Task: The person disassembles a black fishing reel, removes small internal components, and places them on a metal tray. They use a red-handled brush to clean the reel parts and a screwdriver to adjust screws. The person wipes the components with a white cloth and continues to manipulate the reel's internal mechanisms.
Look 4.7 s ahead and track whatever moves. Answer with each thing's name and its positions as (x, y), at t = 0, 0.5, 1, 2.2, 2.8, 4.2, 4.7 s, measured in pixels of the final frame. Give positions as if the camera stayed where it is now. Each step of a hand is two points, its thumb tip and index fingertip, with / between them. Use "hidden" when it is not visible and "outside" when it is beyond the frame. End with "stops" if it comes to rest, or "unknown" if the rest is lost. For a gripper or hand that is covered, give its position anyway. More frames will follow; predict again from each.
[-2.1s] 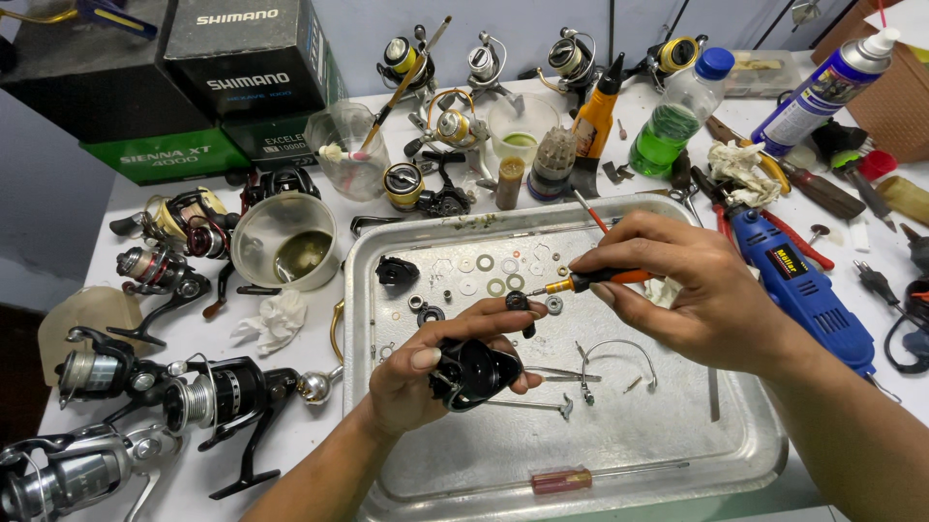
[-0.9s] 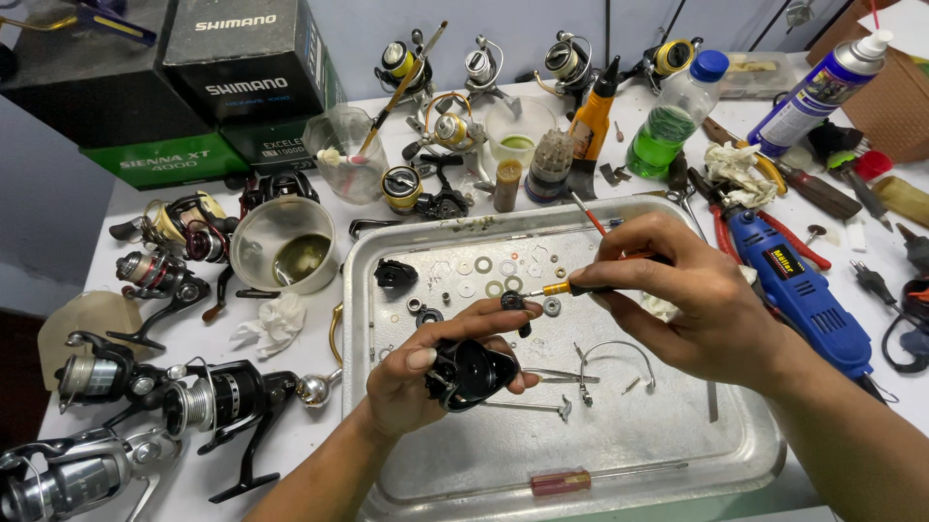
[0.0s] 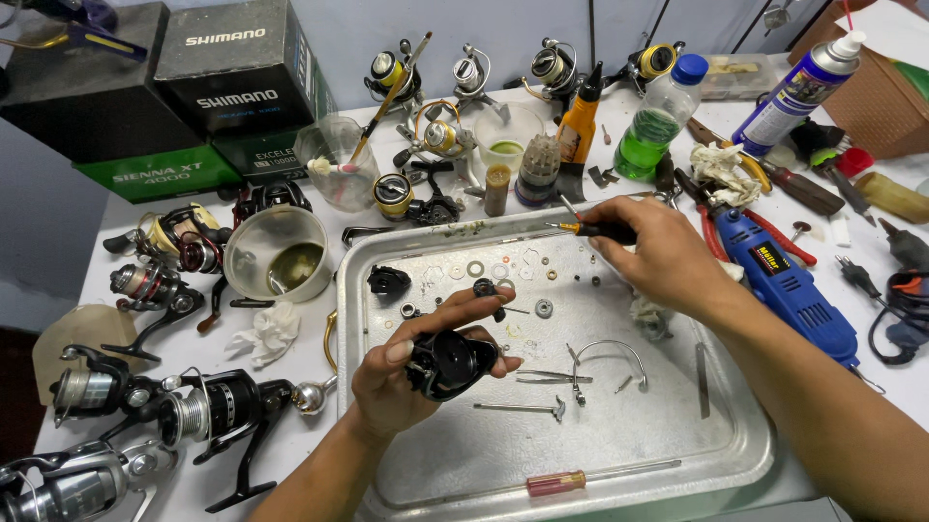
black fishing reel rotor: (449, 364) (449, 361) (437, 350) (445, 360) (436, 349) (438, 354) (445, 361)
black and orange screwdriver: (599, 231) (674, 276) (600, 297) (537, 352) (540, 359) (646, 257) (654, 282)
stained white cloth: (649, 312) (650, 272) (536, 307) (501, 339) (498, 331) (521, 340) (564, 317)
small black bail arm lever: (488, 294) (487, 290) (464, 272) (471, 281) (460, 271) (467, 275) (476, 283)
left hand: (407, 351)/(496, 303) (409, 348)/(493, 296) (389, 340)/(471, 279) (408, 357)/(483, 292) (394, 344)/(468, 279) (389, 350)/(475, 287) (402, 352)/(483, 293)
right hand: (591, 244)/(584, 222) (656, 300)/(656, 263) (565, 316)/(560, 287) (523, 366)/(519, 338) (533, 366)/(514, 333) (620, 255)/(648, 239) (577, 305)/(565, 293)

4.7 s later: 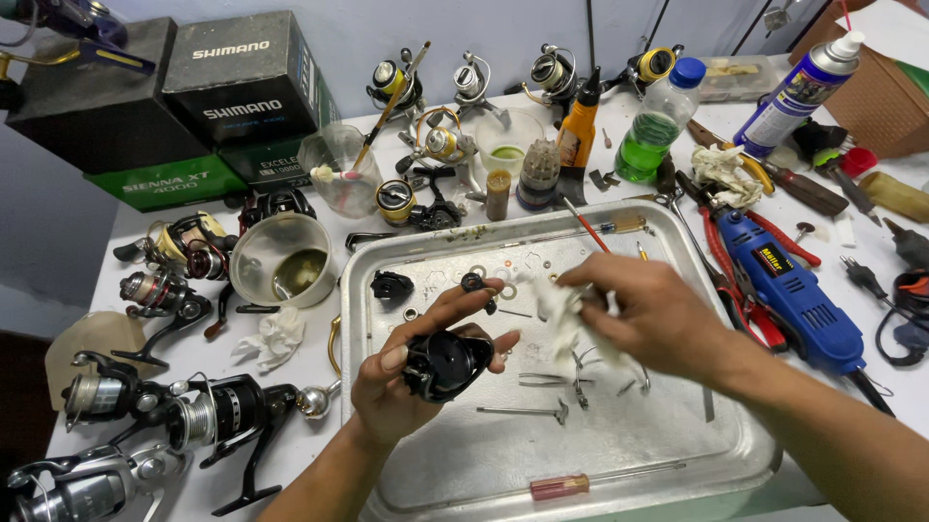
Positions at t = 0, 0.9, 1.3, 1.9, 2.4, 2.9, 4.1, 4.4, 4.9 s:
black fishing reel rotor: (446, 364) (472, 375) (479, 379) (479, 373) (487, 376) (488, 375) (485, 353) stops
stained white cloth: (563, 319) (668, 227) stops
small black bail arm lever: (476, 287) (499, 300) (511, 296) (530, 300) (531, 306) (529, 308) (533, 312) stops
left hand: (403, 356)/(483, 297) (442, 377)/(509, 309) (452, 385)/(516, 311) (470, 382)/(517, 328) (487, 401)/(524, 332) (487, 399)/(526, 329) (479, 325)/(505, 330) (480, 326)/(505, 335) (488, 325)/(504, 343)
right hand: (578, 308)/(567, 296) (531, 309)/(498, 326) (532, 318)/(521, 320) (549, 314)/(535, 323) (549, 311)/(544, 318) (548, 311)/(532, 308) (551, 311)/(530, 309) (553, 311)/(530, 310) (546, 317)/(529, 309)

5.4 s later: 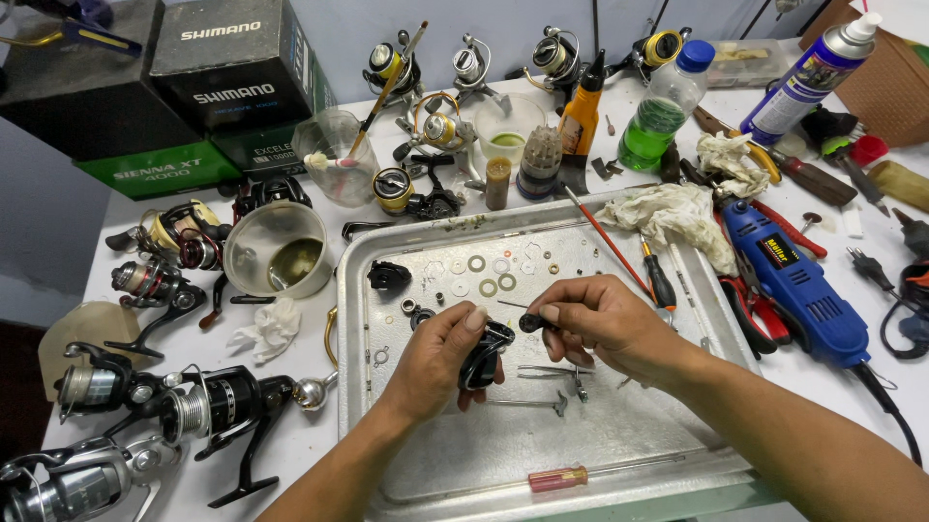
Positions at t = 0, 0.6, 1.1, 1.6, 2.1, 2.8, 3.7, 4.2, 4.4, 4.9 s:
small black bail arm lever: (531, 322) (532, 331) (529, 335) (525, 331) (521, 332) (515, 329) (510, 334) (508, 345) (508, 349) (510, 354)
left hand: (484, 310)/(492, 350) (483, 311)/(491, 352) (484, 311)/(488, 357) (494, 312)/(489, 359) (490, 311)/(487, 360) (487, 310)/(487, 359) (487, 320)/(494, 348) (495, 329)/(505, 348) (494, 334)/(506, 348) (494, 342)/(499, 351)
right hand: (542, 311)/(528, 316) (541, 319)/(534, 326) (539, 319)/(529, 319) (534, 327)/(526, 323) (532, 331)/(523, 325) (530, 337)/(519, 328) (535, 338)/(516, 338) (541, 345)/(523, 348) (543, 346)/(523, 353) (560, 353)/(522, 350)

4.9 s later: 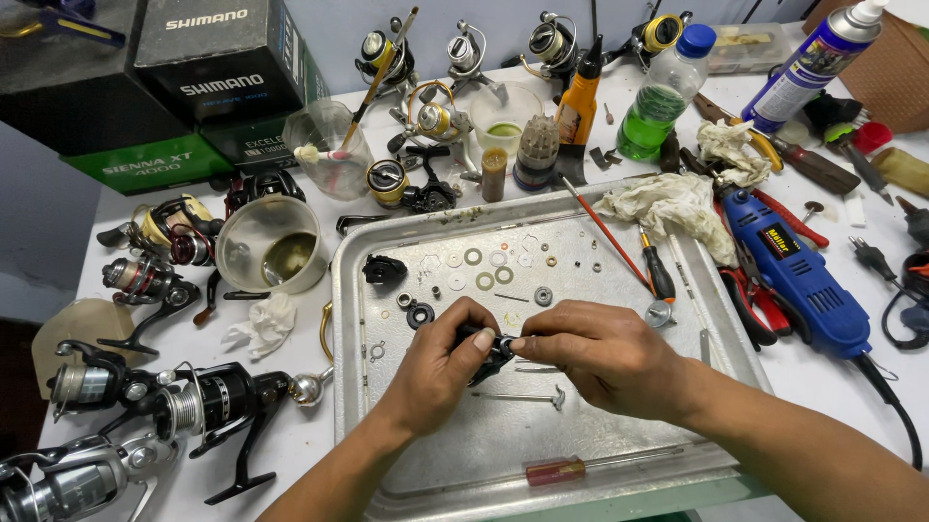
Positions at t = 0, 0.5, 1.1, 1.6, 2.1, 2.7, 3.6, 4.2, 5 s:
black fishing reel rotor: (486, 352) (482, 355) (481, 357) (479, 360) (480, 362) (476, 355) (459, 329) (430, 330) (476, 331)
small black bail arm lever: (505, 348) (509, 356) (511, 362) (508, 365) (512, 369) (513, 357) (529, 291) (533, 332) (541, 338)
left hand: (489, 336)/(496, 345) (491, 346)/(495, 346) (486, 356)/(493, 342) (488, 364)/(490, 348) (489, 365)/(493, 351) (483, 349)/(486, 338) (441, 318)/(467, 308) (395, 288)/(457, 289) (464, 326)/(483, 308)
right hand: (556, 347)/(517, 344) (562, 352)/(524, 350) (563, 373)/(524, 359) (558, 377)/(522, 363) (538, 388)/(528, 370) (539, 383)/(532, 364) (552, 294)/(538, 287) (543, 324)/(545, 320) (529, 331)/(523, 311)

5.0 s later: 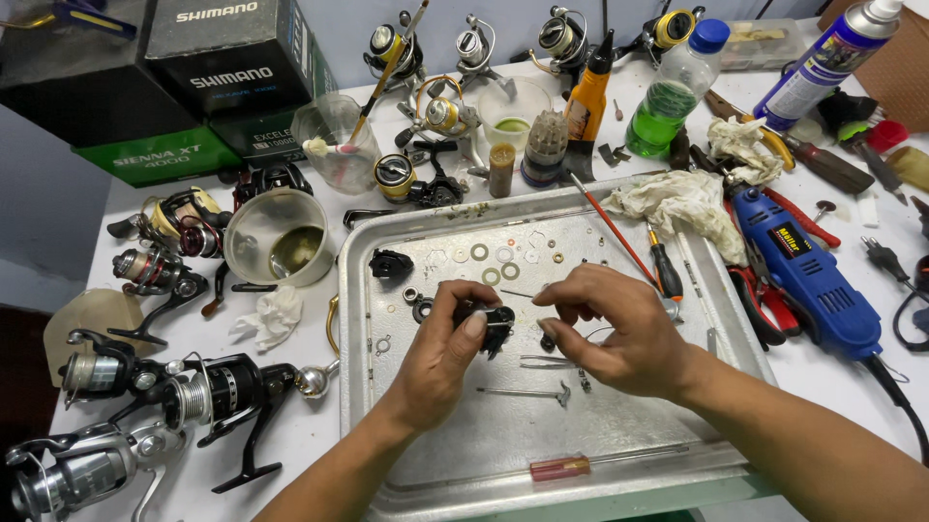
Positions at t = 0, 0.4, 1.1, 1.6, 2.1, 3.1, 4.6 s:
black fishing reel rotor: (486, 326) (477, 322) (460, 311) (469, 317) (473, 318) (497, 344) (498, 346)
left hand: (475, 321)/(493, 304) (475, 320)/(485, 304) (438, 293)/(460, 284) (454, 305)/(474, 295) (461, 309)/(480, 297) (495, 325)/(509, 329) (502, 330)/(511, 330)
right hand: (540, 327)/(534, 308) (569, 293)/(568, 261) (611, 232)/(610, 218) (599, 231)/(600, 226) (587, 235)/(599, 223) (525, 333)/(522, 329) (526, 329)/(522, 331)

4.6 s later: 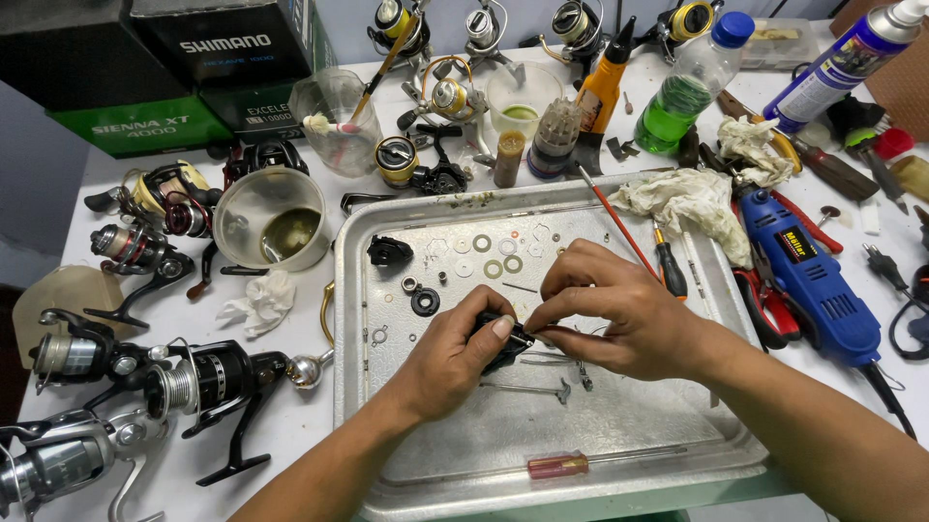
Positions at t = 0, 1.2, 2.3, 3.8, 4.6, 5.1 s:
black fishing reel rotor: (502, 342) (496, 334) (486, 323) (490, 331) stops
red-handled brush: (623, 229) (623, 229) (607, 206) (671, 277) (679, 271) (623, 313)
left hand: (508, 326)/(515, 326) (509, 328)/(505, 309) (482, 310)/(488, 307) (480, 319)/(500, 312) (513, 331)/(492, 313) (514, 329)/(490, 315)
right hand: (535, 327)/(531, 329) (532, 333)/(533, 309) (605, 216)/(618, 198) (596, 306)/(565, 311) (596, 307)/(576, 306) (545, 323)/(530, 320)

